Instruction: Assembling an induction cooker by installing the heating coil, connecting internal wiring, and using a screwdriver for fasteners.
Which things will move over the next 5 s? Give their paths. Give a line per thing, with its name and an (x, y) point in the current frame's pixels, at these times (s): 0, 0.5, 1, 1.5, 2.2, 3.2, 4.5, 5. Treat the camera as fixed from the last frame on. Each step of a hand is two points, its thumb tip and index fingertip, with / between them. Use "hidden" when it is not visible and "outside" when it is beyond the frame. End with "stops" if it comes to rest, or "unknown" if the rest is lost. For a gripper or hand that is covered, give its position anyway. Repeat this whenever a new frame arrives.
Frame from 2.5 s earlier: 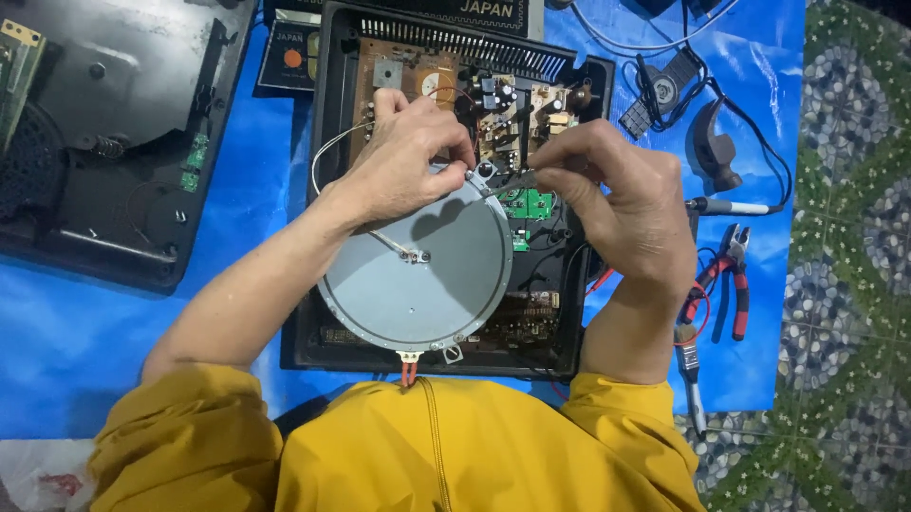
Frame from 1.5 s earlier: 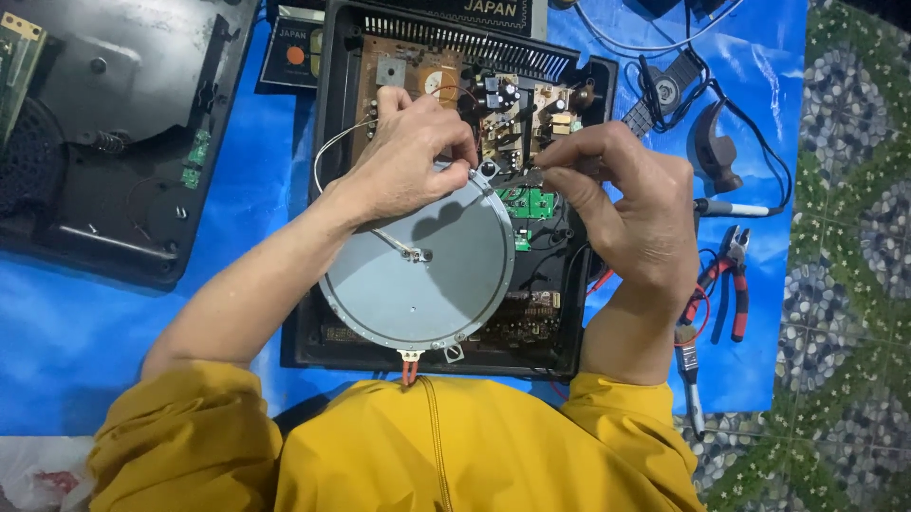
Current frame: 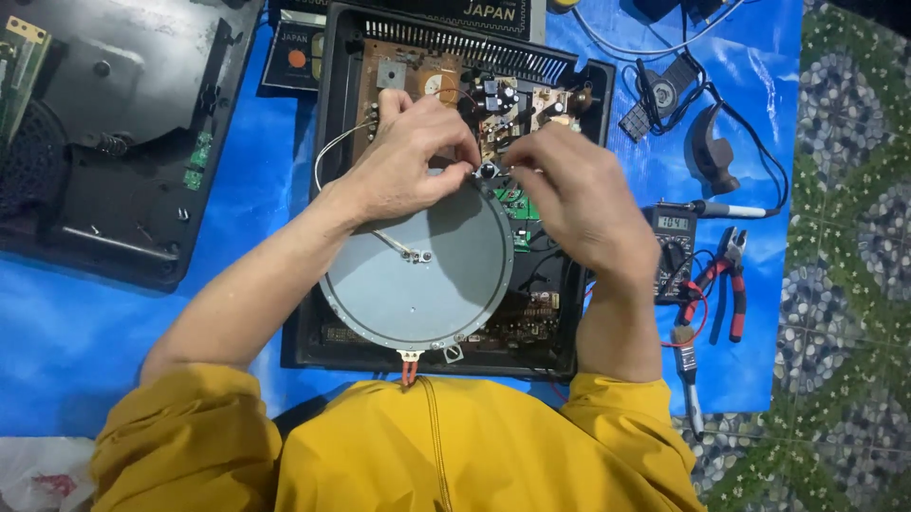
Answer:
thin metal hand tool: (507, 174) (553, 194) (552, 199) (549, 198) (545, 190) hidden (530, 186) (528, 186)
right hand: (518, 173)/(513, 159) (496, 201)/(486, 186) (494, 199)/(495, 188) (497, 201)/(492, 187) (495, 201)/(493, 188) (495, 171)/(496, 175) (554, 181)/(558, 167) (540, 207)/(539, 190)

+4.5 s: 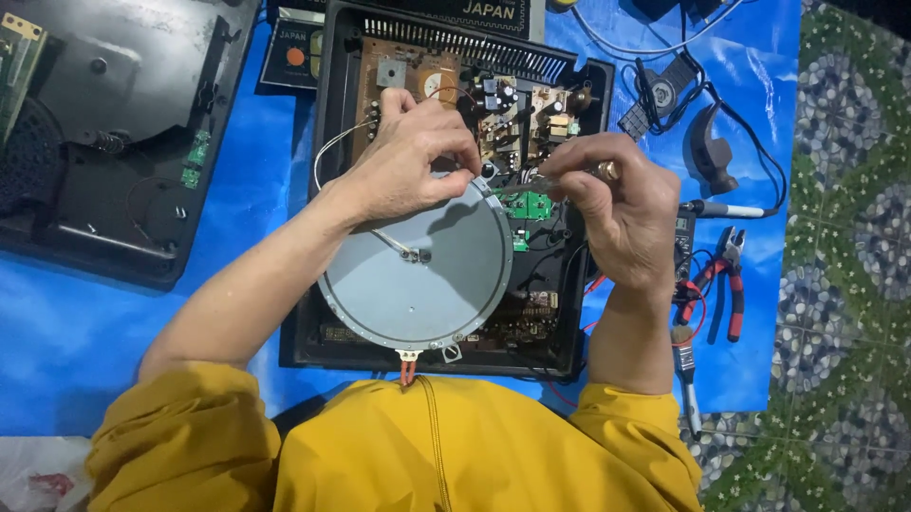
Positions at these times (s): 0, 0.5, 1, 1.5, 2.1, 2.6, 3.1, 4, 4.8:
thin metal hand tool: (534, 185) (532, 185) (546, 217) (548, 216) (544, 210) (542, 205) (538, 198) (538, 196) (522, 205)
right hand: (558, 180)/(562, 166) (544, 207)/(542, 189) (483, 190)/(502, 190) (485, 199)/(497, 195) (483, 201)/(498, 198) (559, 178)/(563, 177) (558, 203)/(570, 194) (538, 200)/(554, 191) (521, 201)/(523, 194)

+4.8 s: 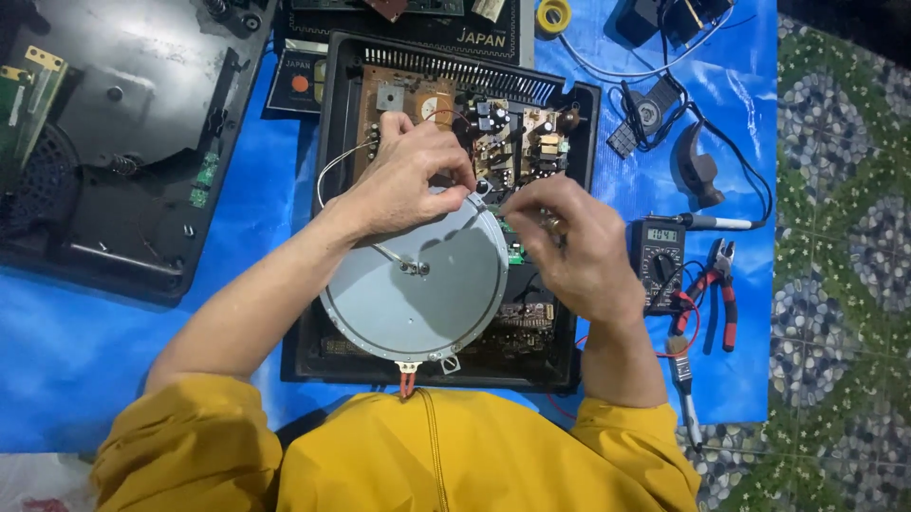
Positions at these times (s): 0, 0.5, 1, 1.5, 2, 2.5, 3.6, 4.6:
thin metal hand tool: (512, 215) (500, 217) (531, 203) (541, 208) hidden hidden hidden hidden
right hand: (512, 212)/(513, 205) (556, 213)/(521, 211) (533, 199)/(533, 186) (574, 168)/(580, 139) (488, 207)/(478, 197) (484, 210)/(477, 200) (492, 193)/(495, 194) (488, 195)/(495, 198)

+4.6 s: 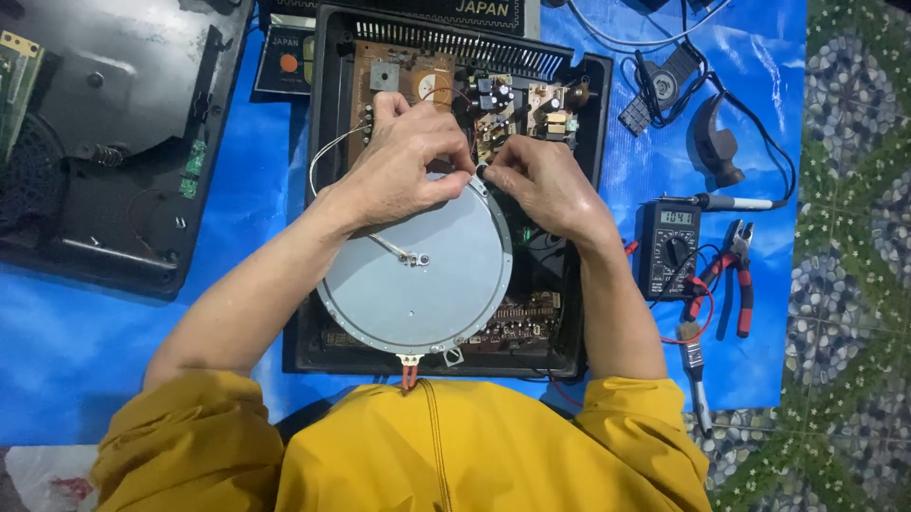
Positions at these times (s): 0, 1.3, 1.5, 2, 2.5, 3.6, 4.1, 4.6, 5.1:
right hand: (494, 179)/(502, 181) (543, 219)/(542, 214) (556, 201)/(557, 196) (590, 198)/(591, 184) (576, 232)/(580, 219) (594, 218)/(603, 211) (612, 330)/(625, 313) (621, 246)/(634, 232) (659, 197)/(669, 184)

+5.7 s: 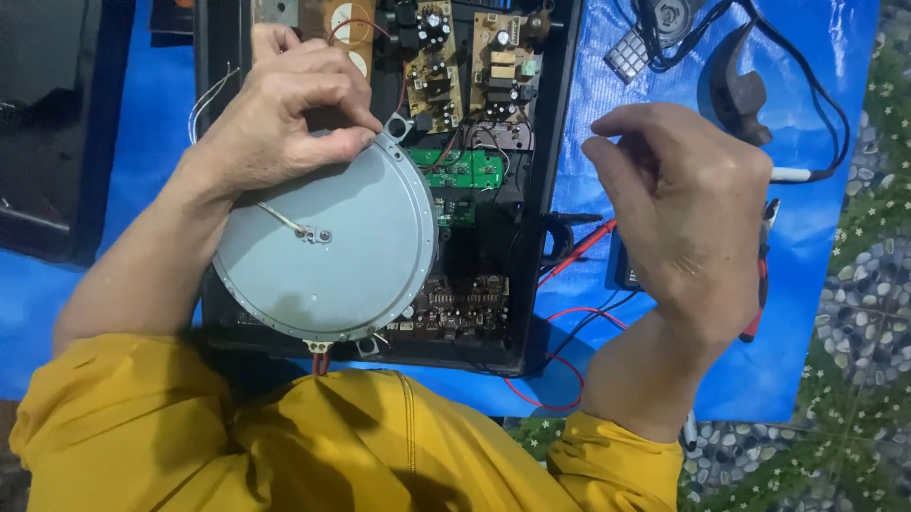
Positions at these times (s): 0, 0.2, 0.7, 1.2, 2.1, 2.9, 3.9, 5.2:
left hand: (369, 142)/(365, 143) (373, 138)/(363, 144) (369, 138)/(361, 145) (361, 139)/(352, 147) (364, 143)/(353, 146) (361, 137)/(357, 143) (354, 151)/(349, 146) (305, 174)/(297, 156)
right hand: (594, 148)/(602, 124) (592, 144)/(600, 120) (581, 147)/(587, 122) (561, 150)/(564, 123) (489, 191)/(515, 181) (437, 235)/(451, 200) (476, 190)/(464, 159) (531, 159)/(532, 127)

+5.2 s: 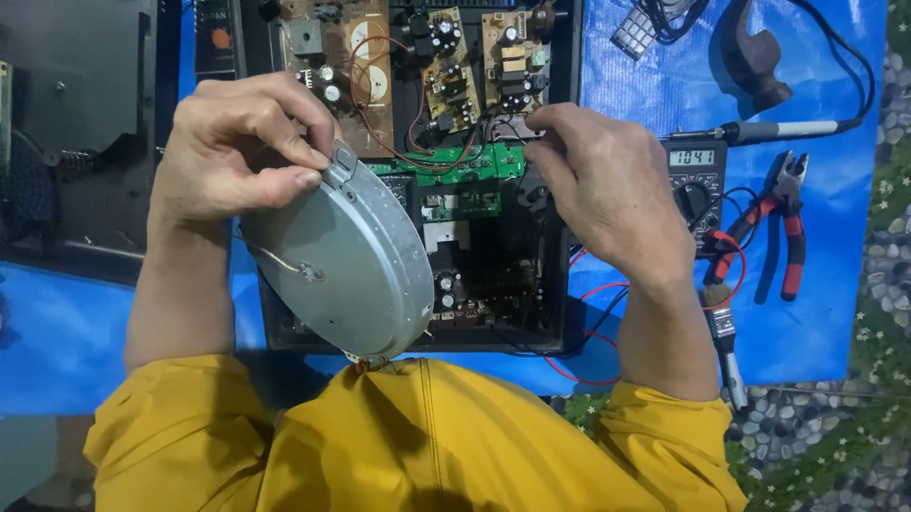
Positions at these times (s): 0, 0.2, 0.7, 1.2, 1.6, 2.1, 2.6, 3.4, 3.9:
round grey metal heating coil plate: (335, 250) (338, 247) (346, 251) (345, 251) (350, 248) (355, 248) (354, 249) (350, 249) (346, 248)
left hand: (319, 188)/(309, 173) (336, 171)/(324, 169) (378, 154)/(372, 153) (381, 153)/(377, 152) (384, 147)/(387, 151) (386, 149)/(388, 150) (387, 149)/(383, 148) (384, 152)/(387, 145) (381, 155)/(392, 153)
right hand: (536, 148)/(534, 115) (533, 146)/(533, 117) (583, 127)/(590, 90) (591, 129)/(601, 91) (578, 123)/(576, 97) (573, 127)/(567, 105) (493, 174)/(485, 145) (451, 200)/(424, 161) (453, 197)/(425, 157)

